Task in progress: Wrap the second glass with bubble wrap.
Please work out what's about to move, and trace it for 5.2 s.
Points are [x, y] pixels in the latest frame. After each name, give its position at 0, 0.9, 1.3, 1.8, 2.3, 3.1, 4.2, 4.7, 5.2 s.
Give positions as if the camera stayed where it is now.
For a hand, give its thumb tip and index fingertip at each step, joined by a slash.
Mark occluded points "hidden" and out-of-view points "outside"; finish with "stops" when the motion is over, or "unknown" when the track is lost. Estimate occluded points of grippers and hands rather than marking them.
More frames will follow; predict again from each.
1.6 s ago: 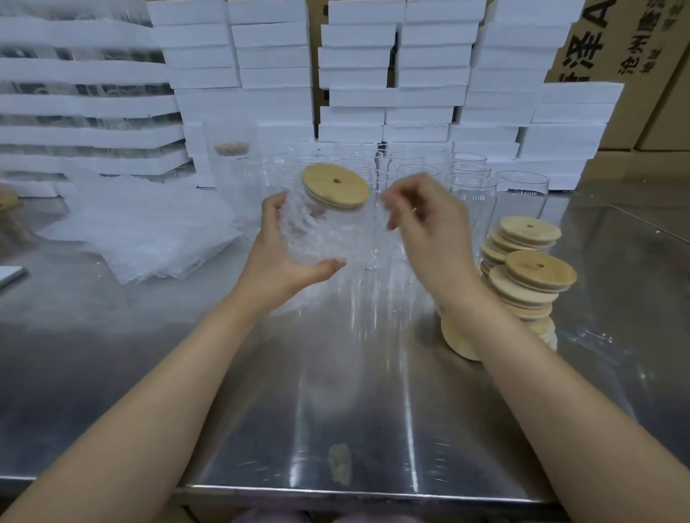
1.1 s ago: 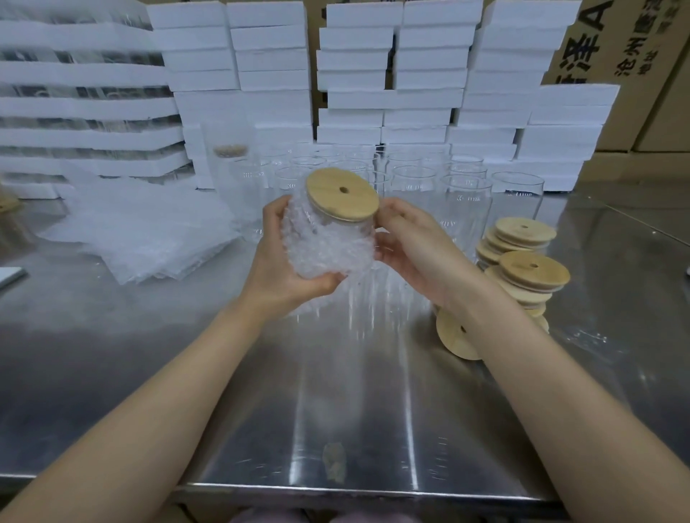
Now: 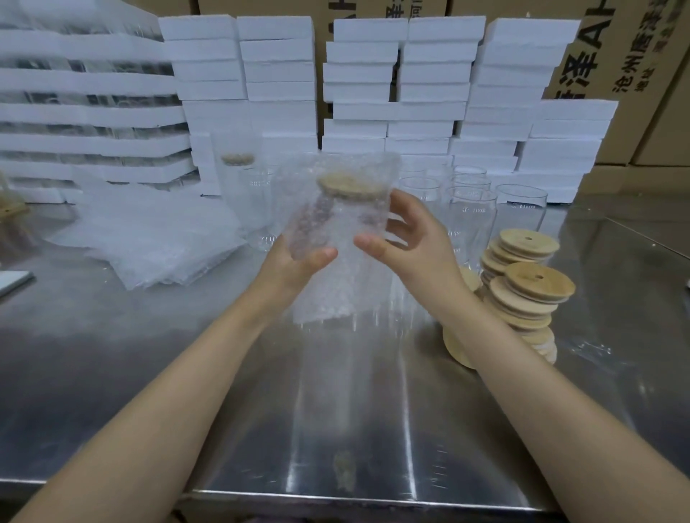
clear drinking glass: [343, 239] [336, 258] [339, 258] [382, 242] [361, 262] [352, 263] [184, 233] [155, 240] [208, 237]
round wooden lid: [351, 187] [337, 210] [340, 208] [415, 187] [368, 209] [352, 213] [170, 186] [136, 190] [185, 192]
bubble wrap bag: [339, 237] [332, 252] [337, 249] [380, 227] [359, 246] [352, 250] [173, 214] [139, 217] [196, 219]
clear drinking glass: hidden hidden hidden hidden hidden [260, 211] [260, 211] [249, 221] [325, 273]
left hand: [339, 249]/[330, 202] [354, 254]/[334, 208] [327, 208]/[330, 208] [327, 272]/[334, 292] [315, 277]/[319, 291] [369, 272]/[347, 216] [217, 203]/[152, 197] [190, 205]/[109, 204] [236, 209]/[177, 204]
right hand: [356, 234]/[374, 192] [367, 233]/[391, 209] [345, 252]/[380, 193] [370, 224]/[394, 186] [337, 264]/[370, 220] [391, 217]/[383, 218] [266, 232]/[248, 203] [235, 194]/[227, 180] [311, 231]/[298, 220]

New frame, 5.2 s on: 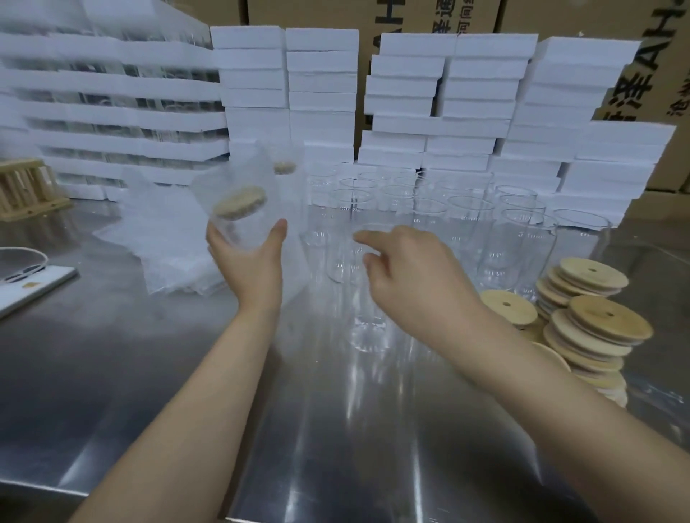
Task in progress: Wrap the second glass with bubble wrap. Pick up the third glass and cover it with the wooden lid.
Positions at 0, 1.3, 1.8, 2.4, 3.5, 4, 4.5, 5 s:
clear drinking glass: [257, 248] [283, 208] [296, 218] stops
round wooden lid: [239, 202] [282, 174] [295, 177] stops
bubble wrap bag: [253, 232] [286, 196] [308, 215] stops
clear drinking glass: [374, 293] [389, 275] [388, 274] [407, 247] [357, 203] [362, 219] [413, 269] [410, 270]
left hand: [284, 220]/[226, 211] [302, 194]/[253, 187] [352, 241]/[340, 218] [424, 258]/[406, 237] [357, 201]/[391, 216] [326, 203]/[398, 216] [439, 279]/[402, 237] [406, 264]/[387, 225]
right hand: [368, 250]/[352, 238] [374, 305]/[438, 248] [375, 304]/[407, 267] [400, 285]/[430, 244] [387, 307]/[450, 219] [422, 276]/[429, 224] [464, 260]/[441, 235] [440, 261]/[444, 234]

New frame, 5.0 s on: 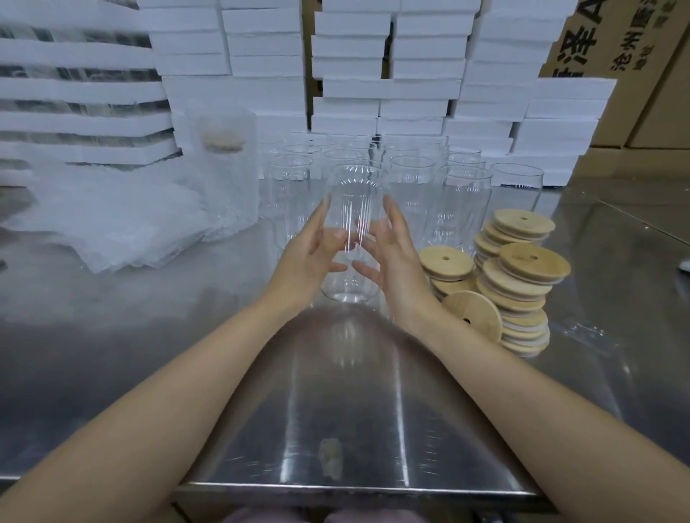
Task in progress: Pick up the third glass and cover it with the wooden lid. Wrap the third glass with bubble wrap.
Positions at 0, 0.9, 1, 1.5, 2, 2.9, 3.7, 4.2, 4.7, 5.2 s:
clear drinking glass: [353, 232] [325, 221] [317, 220] [334, 229] [317, 229] [326, 237] [367, 251] [358, 253] [367, 255] [365, 254]
round wooden lid: [445, 261] hidden hidden hidden [401, 224] [405, 190] [375, 192] [359, 190] [379, 194] [376, 194]
left hand: [343, 224]/[325, 187] [299, 199]/[346, 214] [283, 186]/[342, 214] [303, 192]/[361, 224] [311, 205]/[298, 192] [333, 217]/[311, 199] [382, 255]/[354, 202] [314, 210]/[329, 204] [142, 232]/[153, 224] [146, 224]/[159, 215]
right hand: [374, 218]/[381, 192] [412, 220]/[396, 218] [408, 232]/[402, 228] [426, 270]/[398, 247] [404, 185]/[382, 196] [381, 190]/[411, 151] [355, 213]/[370, 185] [343, 215]/[357, 187] [362, 221]/[379, 187] [358, 222]/[374, 189]

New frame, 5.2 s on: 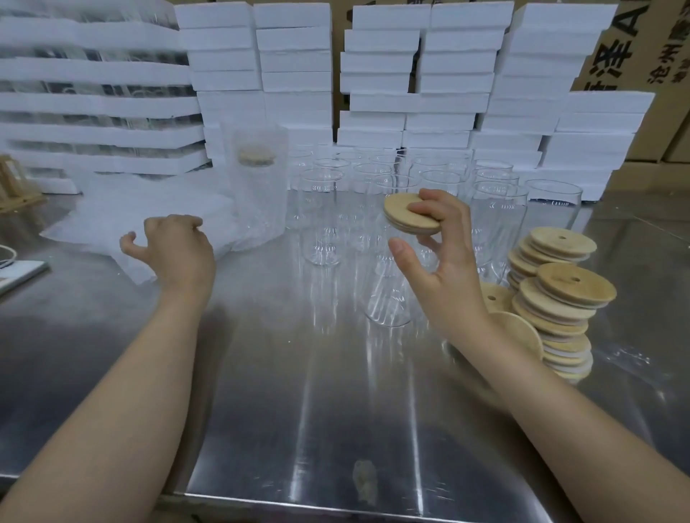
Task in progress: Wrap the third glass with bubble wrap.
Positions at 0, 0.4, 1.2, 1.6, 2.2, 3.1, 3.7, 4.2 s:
clear drinking glass: [399, 272] [397, 271] [403, 272] [418, 270] [411, 237] [405, 234] [390, 243] [384, 239]
round wooden lid: [413, 212] [411, 212] [417, 211] [440, 206] [490, 204] [471, 213] [428, 226] [432, 224]
bubble wrap bag: [156, 216] [196, 221] [285, 276] [319, 286] [326, 288] [341, 273] [391, 251] [379, 249]
left hand: [182, 234]/[193, 225] [281, 220]/[270, 217] [309, 254]/[299, 268] [314, 281]/[318, 287] [346, 245]/[348, 253] [351, 205]/[358, 211] [415, 274]/[374, 182] [387, 288]/[367, 192]
right hand: [393, 239]/[409, 207] [391, 239]/[406, 208] [388, 234]/[425, 199] [408, 226]/[445, 191] [462, 199]/[491, 206] [437, 222]/[487, 210] [386, 250]/[443, 222] [401, 227]/[435, 185]

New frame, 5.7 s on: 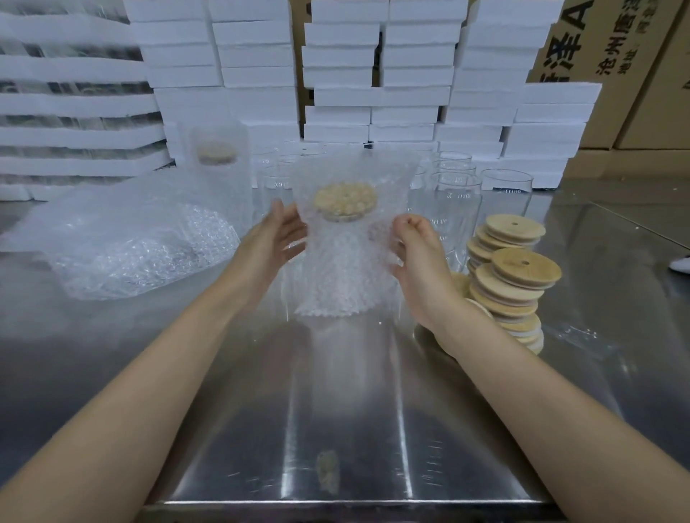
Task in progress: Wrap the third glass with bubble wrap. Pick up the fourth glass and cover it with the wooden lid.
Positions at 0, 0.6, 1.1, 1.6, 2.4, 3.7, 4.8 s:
clear drinking glass: [345, 253] [350, 251] [307, 221] [326, 247] [320, 245] [223, 217] [225, 211]
round wooden lid: [345, 198] [350, 198] [290, 158] [327, 195] [322, 193] [212, 171] [215, 164]
bubble wrap bag: [347, 235] [355, 233] [313, 199] [329, 225] [320, 229] [220, 202] [222, 196]
pile of bubble wrap bags: [124, 235] [124, 235] [124, 235] [124, 235] [93, 241] [97, 247] [97, 247]
left hand: [289, 203]/[312, 211] [370, 293]/[339, 228] [329, 249]/[308, 205] [344, 281]/[317, 211] [203, 244]/[183, 258] [254, 211]/[182, 190] [338, 251]/[307, 200]
right hand: [395, 217]/[391, 220] [384, 213]/[388, 229] [367, 253]/[363, 238] [357, 267]/[350, 255] [328, 285]/[342, 244] [321, 310]/[298, 296] [346, 284]/[334, 289]

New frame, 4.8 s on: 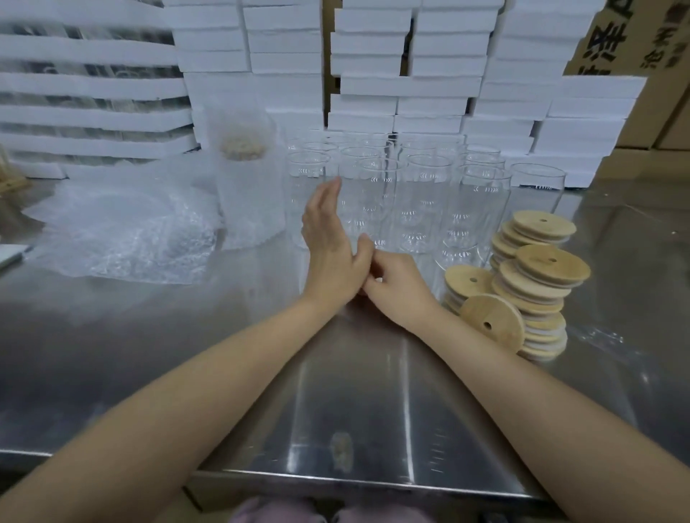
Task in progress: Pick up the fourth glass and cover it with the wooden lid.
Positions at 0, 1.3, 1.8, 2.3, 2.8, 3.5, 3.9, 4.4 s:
clear drinking glass: [373, 205] [356, 213] [371, 219] [377, 224] [397, 190] [389, 218] [378, 220] [407, 202]
left hand: [360, 239]/[331, 187] [371, 243]/[344, 223] [387, 249]/[359, 190] [387, 252]/[355, 193] [388, 239]/[332, 170] [398, 249]/[366, 174] [411, 257]/[353, 164] [375, 215]/[372, 186]
right hand: [365, 273]/[354, 278] [389, 239]/[390, 208] [381, 244]/[391, 197] [373, 242]/[380, 199] [361, 227]/[406, 179] [405, 194]/[346, 214] [421, 186]/[366, 203] [404, 189]/[450, 157]

